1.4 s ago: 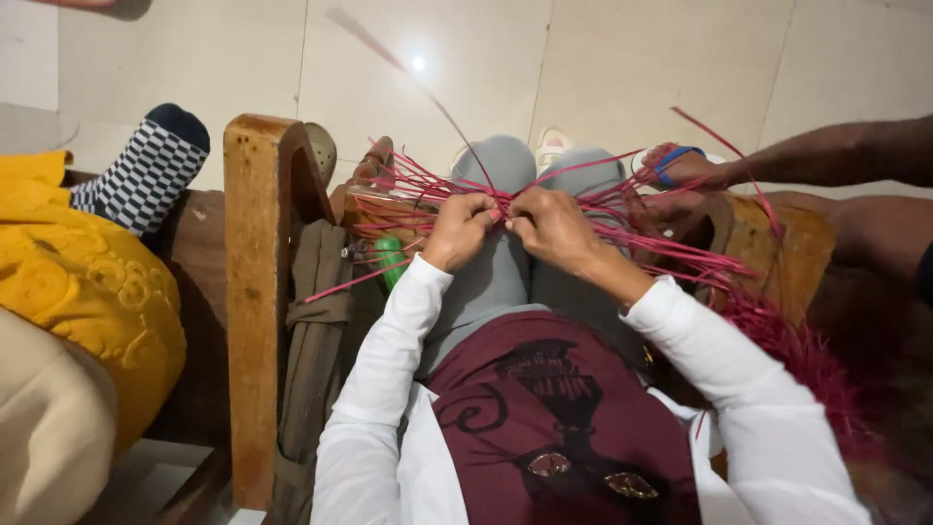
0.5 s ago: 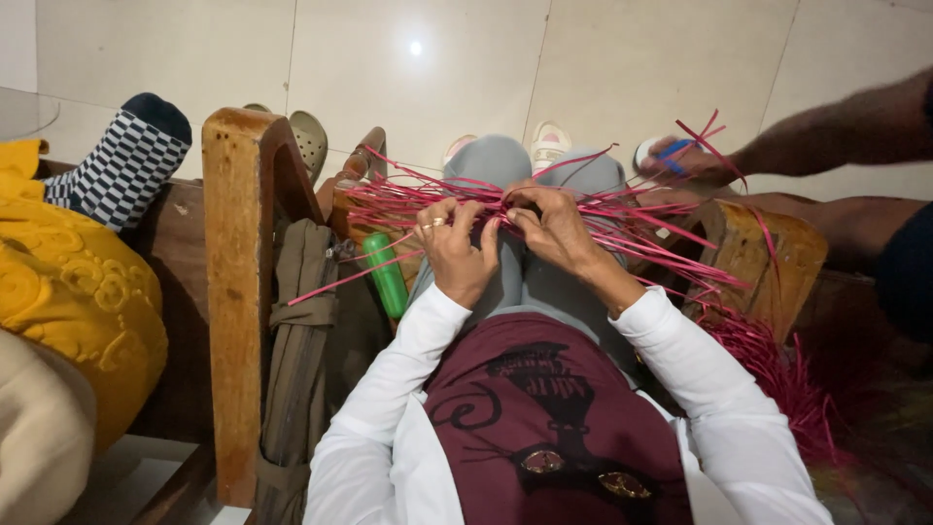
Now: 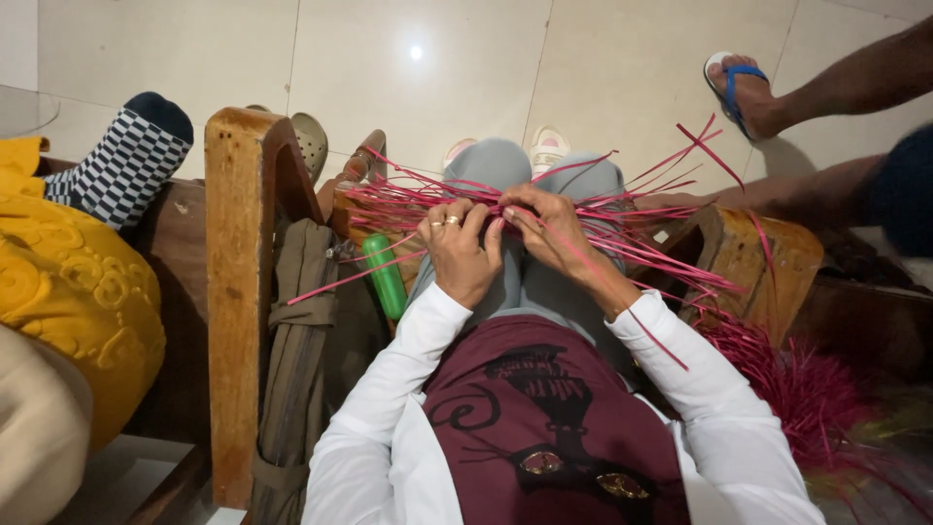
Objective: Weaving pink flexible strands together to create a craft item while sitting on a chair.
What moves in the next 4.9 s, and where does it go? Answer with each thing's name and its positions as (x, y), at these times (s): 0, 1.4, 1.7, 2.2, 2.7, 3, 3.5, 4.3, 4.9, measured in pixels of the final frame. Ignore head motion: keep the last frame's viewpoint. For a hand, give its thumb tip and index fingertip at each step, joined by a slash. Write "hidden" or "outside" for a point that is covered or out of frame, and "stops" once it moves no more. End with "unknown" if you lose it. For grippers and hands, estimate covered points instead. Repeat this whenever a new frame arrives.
left hand: (502, 221)/(489, 212) (497, 218)/(498, 216) (498, 219)/(495, 231) (492, 221)/(493, 219) (494, 217)/(504, 219) (495, 219)/(506, 220) (490, 218)/(503, 221) (489, 223)/(489, 221) (491, 226)/(495, 214)
right hand: (505, 210)/(496, 205) (501, 228)/(495, 220) (458, 309)/(456, 317) (489, 208)/(486, 197) (507, 233)/(501, 230) (512, 233)/(507, 234) (508, 232)/(502, 233) (497, 221)/(494, 210) (503, 224)/(493, 216)

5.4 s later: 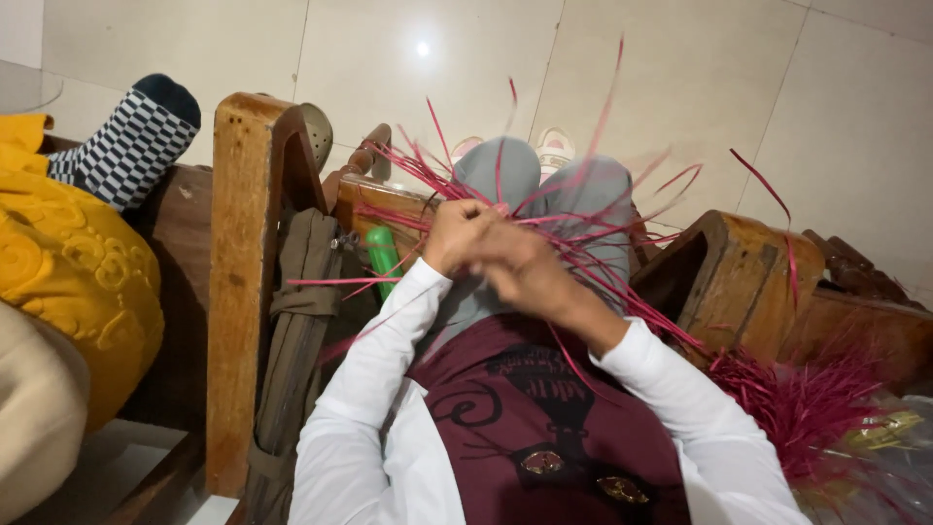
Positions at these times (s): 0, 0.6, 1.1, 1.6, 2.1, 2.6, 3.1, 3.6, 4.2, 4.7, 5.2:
right hand: (465, 260)/(456, 257) (513, 259)/(513, 275) (523, 194)/(522, 186) (497, 247)/(495, 241) (518, 240)/(511, 246) (497, 209)/(497, 212) (514, 228)/(516, 220) (507, 247)/(508, 253) (500, 227)/(493, 221) (495, 321)/(482, 309) (508, 227)/(505, 221)

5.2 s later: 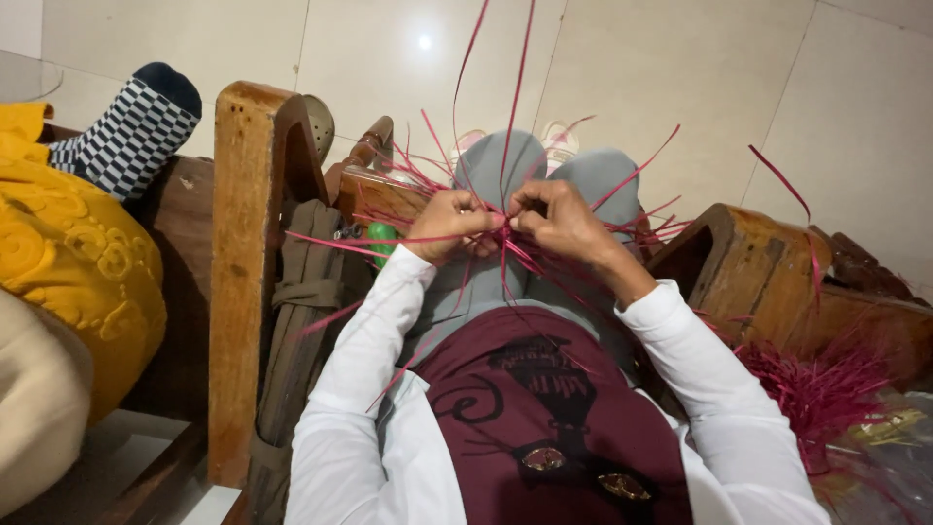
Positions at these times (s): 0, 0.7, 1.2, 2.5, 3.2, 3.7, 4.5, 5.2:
left hand: (503, 217)/(490, 222) (499, 225)/(503, 229) (503, 216)/(510, 218) (496, 215)/(504, 214) (497, 215)/(501, 227) (501, 217)/(502, 231) (494, 219)/(495, 225) (496, 219)/(493, 219)
right hand: (511, 223)/(508, 216) (503, 207)/(506, 205) (502, 246)/(508, 249) (508, 247)/(509, 241) (522, 233)/(525, 230) (520, 233)/(523, 226) (524, 177)/(524, 181) (497, 219)/(487, 206)

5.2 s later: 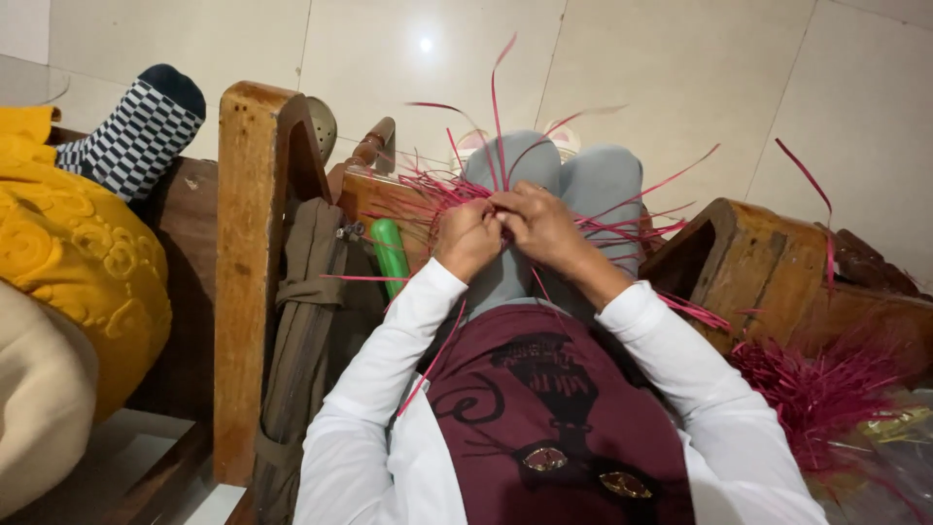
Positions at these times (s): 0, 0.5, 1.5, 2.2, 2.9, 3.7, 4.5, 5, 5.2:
pink woven strand piece: (499, 219) (506, 222) (511, 221) (515, 222) (507, 222) (507, 226) (500, 225) (507, 228) (516, 229)
left hand: (496, 215)/(493, 215) (500, 217)/(503, 215) (358, 211)/(366, 205) (509, 230)/(511, 224) (514, 231)/(512, 229) (509, 230)/(508, 231) (512, 236)/(506, 238) (519, 232)/(506, 239) (513, 226)/(505, 231)
right hand: (496, 215)/(486, 202) (505, 215)/(499, 209) (502, 219)/(502, 209) (532, 211)/(525, 206) (505, 211)/(504, 206) (517, 236)/(512, 235) (496, 204)/(493, 202) (506, 251)/(532, 242) (507, 273)/(531, 232)

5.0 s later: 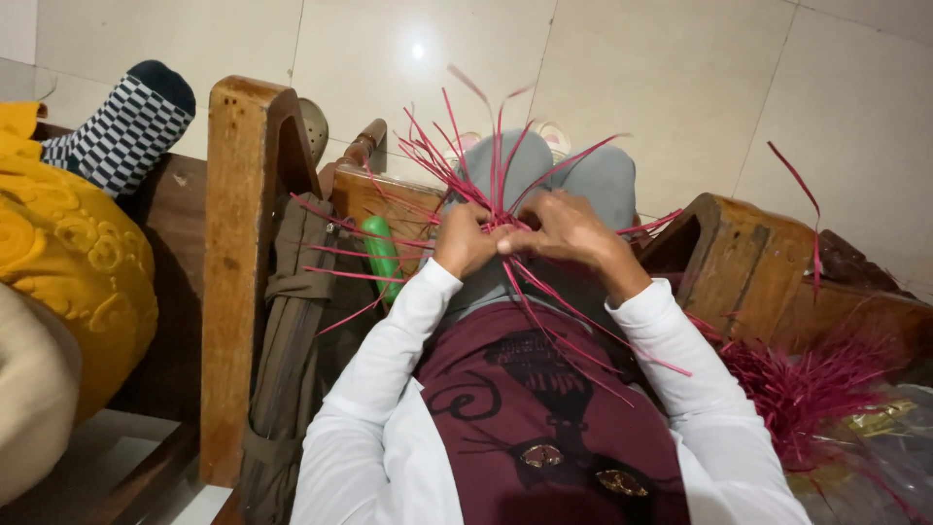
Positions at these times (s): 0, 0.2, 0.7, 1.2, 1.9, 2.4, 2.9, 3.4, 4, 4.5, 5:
bundle of loose pink strands: (799, 391) (799, 391) (799, 391) (799, 391) (799, 391) (799, 391) (799, 391) (799, 391) (799, 391) (799, 391) (836, 372)
left hand: (511, 227)/(497, 234) (504, 222)/(497, 227) (502, 210)/(495, 215) (505, 209)/(492, 214) (507, 217)/(497, 212) (515, 219)/(494, 229) (494, 190)/(491, 221) (504, 213)/(495, 222) (506, 213)/(493, 217) (509, 211)/(497, 225) (510, 214)/(509, 220)
right hand: (497, 244)/(523, 236) (498, 267)/(522, 227) (503, 237)/(509, 207) (505, 236)/(509, 202) (495, 201)/(507, 180) (512, 71)/(529, 80) (508, 249)/(532, 244) (503, 243)/(525, 236) (630, 242)/(632, 228) (757, 469)/(767, 362) (789, 368)/(795, 340)

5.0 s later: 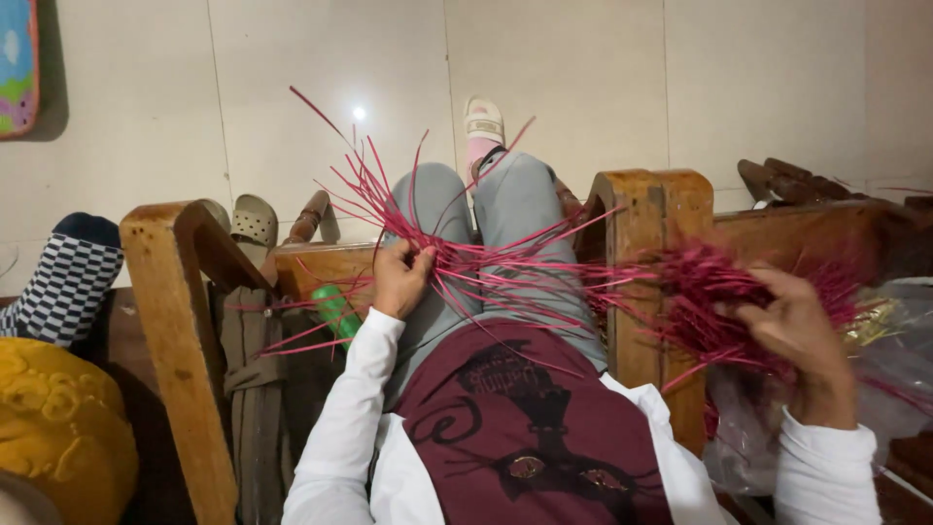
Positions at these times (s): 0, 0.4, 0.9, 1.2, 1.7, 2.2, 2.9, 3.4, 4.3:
bundle of loose pink strands: (744, 303) (751, 307) (813, 332) (810, 336) (784, 330) (751, 324) (770, 298) stops
single pink strand: hidden hidden hidden hidden hidden (662, 311) (473, 201) (423, 232) (405, 237)
left hand: (431, 249)/(433, 254) (435, 247)/(430, 259) (438, 242)/(409, 241) (565, 278)/(572, 268) (691, 326)/(680, 331) (650, 300)/(646, 311) (433, 267)/(438, 264) (400, 257)/(408, 251) (408, 242)/(411, 238)
right hand: (722, 310)/(717, 282) (704, 300)/(706, 233) (770, 271)/(781, 234) (722, 304)/(719, 272) (711, 290)/(705, 266) (712, 289)/(700, 275) (435, 263)/(412, 255) (423, 224)/(423, 224) (409, 230)/(387, 234)

